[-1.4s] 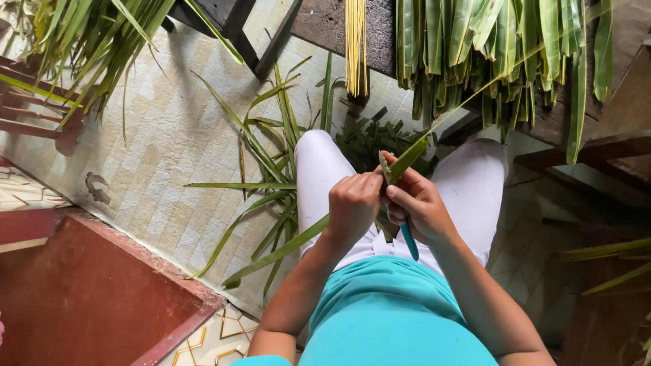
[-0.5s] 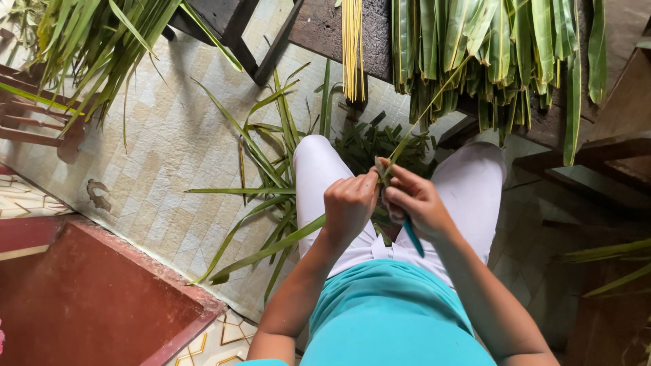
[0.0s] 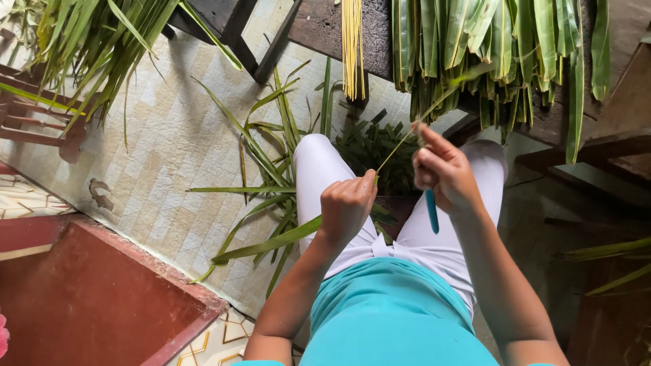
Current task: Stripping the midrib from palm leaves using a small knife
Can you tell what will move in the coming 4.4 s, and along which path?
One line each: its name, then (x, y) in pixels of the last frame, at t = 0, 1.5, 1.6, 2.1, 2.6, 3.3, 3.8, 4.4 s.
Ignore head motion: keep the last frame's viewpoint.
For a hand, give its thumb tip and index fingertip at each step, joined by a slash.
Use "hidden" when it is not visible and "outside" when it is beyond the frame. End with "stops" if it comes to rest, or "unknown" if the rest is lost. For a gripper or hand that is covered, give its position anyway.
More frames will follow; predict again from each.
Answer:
small knife with teal handle: (427, 185) (412, 190) (429, 179) (398, 204) (397, 210) (413, 195) (425, 189) (412, 204)
left hand: (369, 181)/(372, 170) (370, 183)/(373, 175) (369, 185)/(372, 177) (369, 184)/(370, 172) (373, 185)/(373, 181) (374, 189)/(374, 189) (372, 191)/(371, 190) (372, 195)/(375, 202)
right hand: (421, 152)/(421, 121) (403, 167)/(402, 137) (424, 145)/(425, 114) (388, 182)/(387, 154) (389, 189)/(385, 161) (407, 167)/(406, 138) (420, 155)/(421, 125) (405, 180)/(402, 150)

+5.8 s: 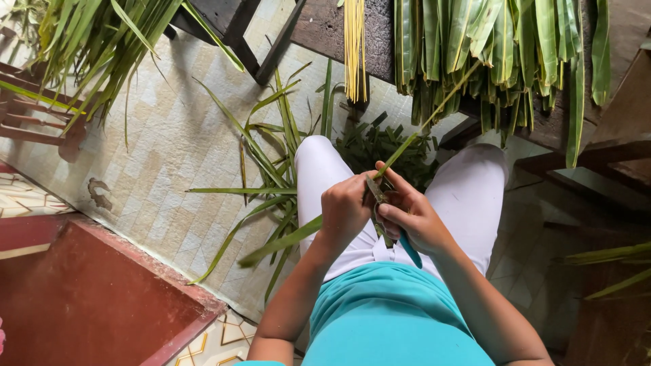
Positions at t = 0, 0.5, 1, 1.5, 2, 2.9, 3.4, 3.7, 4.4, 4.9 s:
small knife with teal handle: (395, 224) (395, 222) (400, 213) (404, 207) (420, 193) (396, 212) (424, 185) (396, 214) (412, 202) (399, 215)
green palm leaf with midrib: (376, 178) (381, 180) (386, 181) (385, 181) (368, 174) (375, 179) (374, 192) (370, 184) stops
left hand: (375, 184)/(376, 174) (376, 185)/(375, 180) (379, 179)/(380, 174) (375, 181)/(382, 169) (362, 179)/(365, 169) (370, 184)/(373, 174) (376, 194)/(375, 190) (372, 185)/(374, 180) (367, 191)/(370, 177) (370, 186)/(375, 175)
right hand: (380, 208)/(378, 165) (382, 205)/(382, 162) (390, 191)/(385, 164) (396, 185)/(396, 157) (406, 165)/(410, 130) (386, 190)/(384, 161) (417, 154)/(416, 127) (385, 194)/(381, 165) (403, 176)/(400, 147) (387, 193)/(383, 163)

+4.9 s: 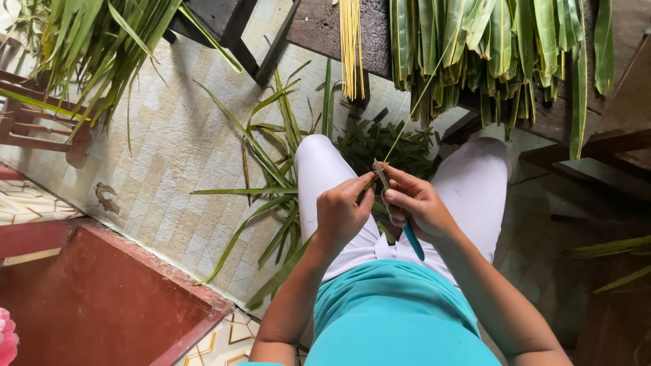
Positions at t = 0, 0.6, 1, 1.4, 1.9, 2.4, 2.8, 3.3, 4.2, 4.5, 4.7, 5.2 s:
small knife with teal handle: (401, 213) (404, 210) (427, 185) (403, 216) (400, 218) (421, 202) (410, 207) (412, 208) (410, 191) (402, 205) (390, 218) (392, 219)
green palm leaf with midrib: (371, 183) (374, 184) (374, 188) (375, 183) (374, 188) (374, 190) (371, 193) (376, 186) (373, 172) stops
left hand: (371, 186)/(375, 174) (370, 190)/(375, 176) (372, 195)/(375, 182) (375, 187)/(382, 186) (372, 193)/(378, 184) (370, 194)/(372, 183) (373, 195)/(374, 187) (376, 194)/(379, 185) (368, 190)/(370, 204) stops
right hand: (389, 192)/(383, 162) (391, 189)/(387, 160) (419, 154)/(415, 125) (394, 194)/(388, 164) (390, 196)/(383, 166) (411, 172)/(405, 142) (400, 180)/(393, 152) (404, 183)/(396, 156) (402, 163)/(398, 137) (390, 182)/(389, 153) (380, 197)/(378, 170) (382, 199)/(379, 172)

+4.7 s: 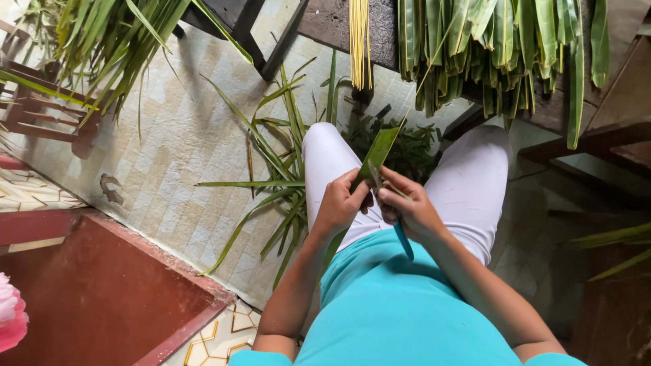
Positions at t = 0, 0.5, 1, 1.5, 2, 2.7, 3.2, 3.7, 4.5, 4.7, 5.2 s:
small knife with teal handle: (392, 212) (393, 213) (409, 200) (421, 183) (414, 199) (408, 203) (429, 177) (397, 211) (409, 205) (432, 176) (398, 212)
green palm leaf with midrib: (372, 163) (375, 162) (375, 167) (378, 173) (379, 174) (375, 168) (378, 168) (375, 158) (379, 165) (385, 167) (380, 161)
left hand: (368, 182)/(373, 193) (370, 180)/(373, 195) (367, 192)/(367, 207) (368, 199)/(369, 212) (370, 196)/(372, 208) (368, 189)/(371, 202) (361, 200)/(362, 211) (372, 176)/(373, 188) (372, 193)/(374, 205) (370, 203)/(376, 210) (375, 174)/(378, 157)
right hand: (382, 192)/(380, 165) (384, 193)/(381, 167) (399, 176)/(400, 152) (418, 154)/(417, 128) (407, 174)/(405, 149) (397, 180)/(392, 154) (425, 143)/(421, 116) (386, 194)/(380, 164) (401, 182)/(397, 156) (427, 144)/(421, 114) (385, 195)/(385, 154)

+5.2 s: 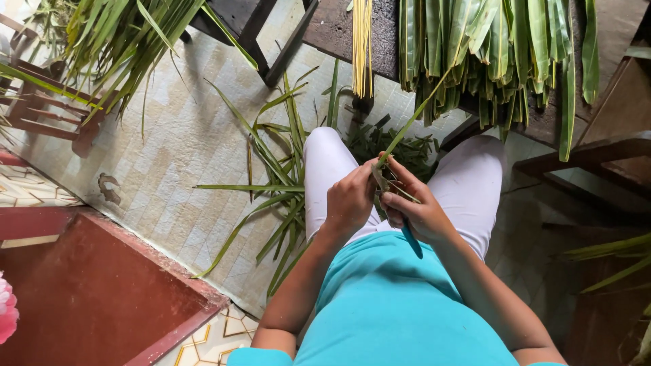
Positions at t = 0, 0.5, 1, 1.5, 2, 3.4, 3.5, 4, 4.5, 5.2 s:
small knife with teal handle: (398, 213) (399, 211) (404, 206) (432, 176) (409, 196) (404, 202) (398, 207) (427, 174) (413, 201) (412, 200)
green palm leaf with midrib: (380, 164) (389, 166) (387, 166) (380, 178) (381, 157) (379, 172) (377, 174) (377, 185) stops
left hand: (376, 176)/(379, 160) (378, 171)/(381, 154) (378, 173)/(383, 159) (371, 188)/(377, 173) (372, 166)/(378, 148) (373, 183)/(378, 166) (373, 182)/(377, 167) (371, 196)/(376, 184) stops
right hand: (385, 197)/(386, 157) (390, 187)/(389, 150) (396, 185)/(394, 154) (422, 144)/(423, 116) (396, 171)/(394, 142) (395, 179)/(391, 151) (389, 188)/(384, 160) (423, 141)/(417, 112) (403, 175)/(395, 149) (402, 175)/(395, 148)

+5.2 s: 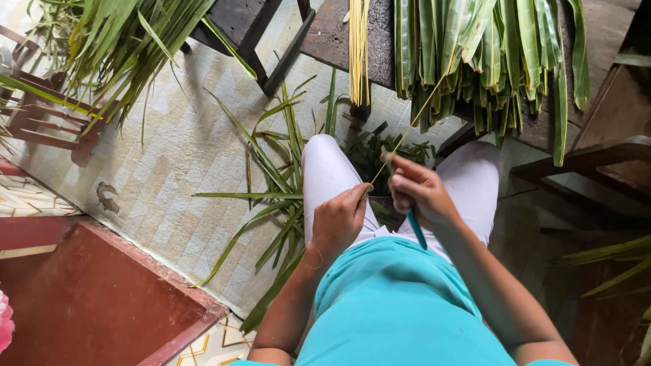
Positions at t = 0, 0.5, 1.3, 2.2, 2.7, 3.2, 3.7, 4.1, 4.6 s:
small knife with teal handle: (407, 203) (402, 206) (397, 212) (414, 191) (399, 208) (393, 218) (417, 192) (419, 194) (394, 217)
green palm leaf with midrib: (370, 186) (368, 182) (370, 185) (373, 177) (370, 171) (371, 169) (374, 171) (378, 173) (373, 176)
left hand: (363, 197)/(368, 185) (366, 190)/(371, 181) (368, 192)/(373, 190) (365, 200)/(371, 203) (367, 188)/(371, 199) (371, 183)/(375, 192) (369, 191)/(371, 201) (372, 193)/(377, 202) (372, 185)/(377, 168)
right hand: (396, 179)/(389, 153) (390, 183)/(385, 156) (387, 189)/(381, 163) (409, 166)/(404, 140) (389, 185)/(385, 159) (381, 200)/(377, 173) (409, 163)/(407, 138) (411, 166)/(410, 142) (378, 200)/(378, 161)

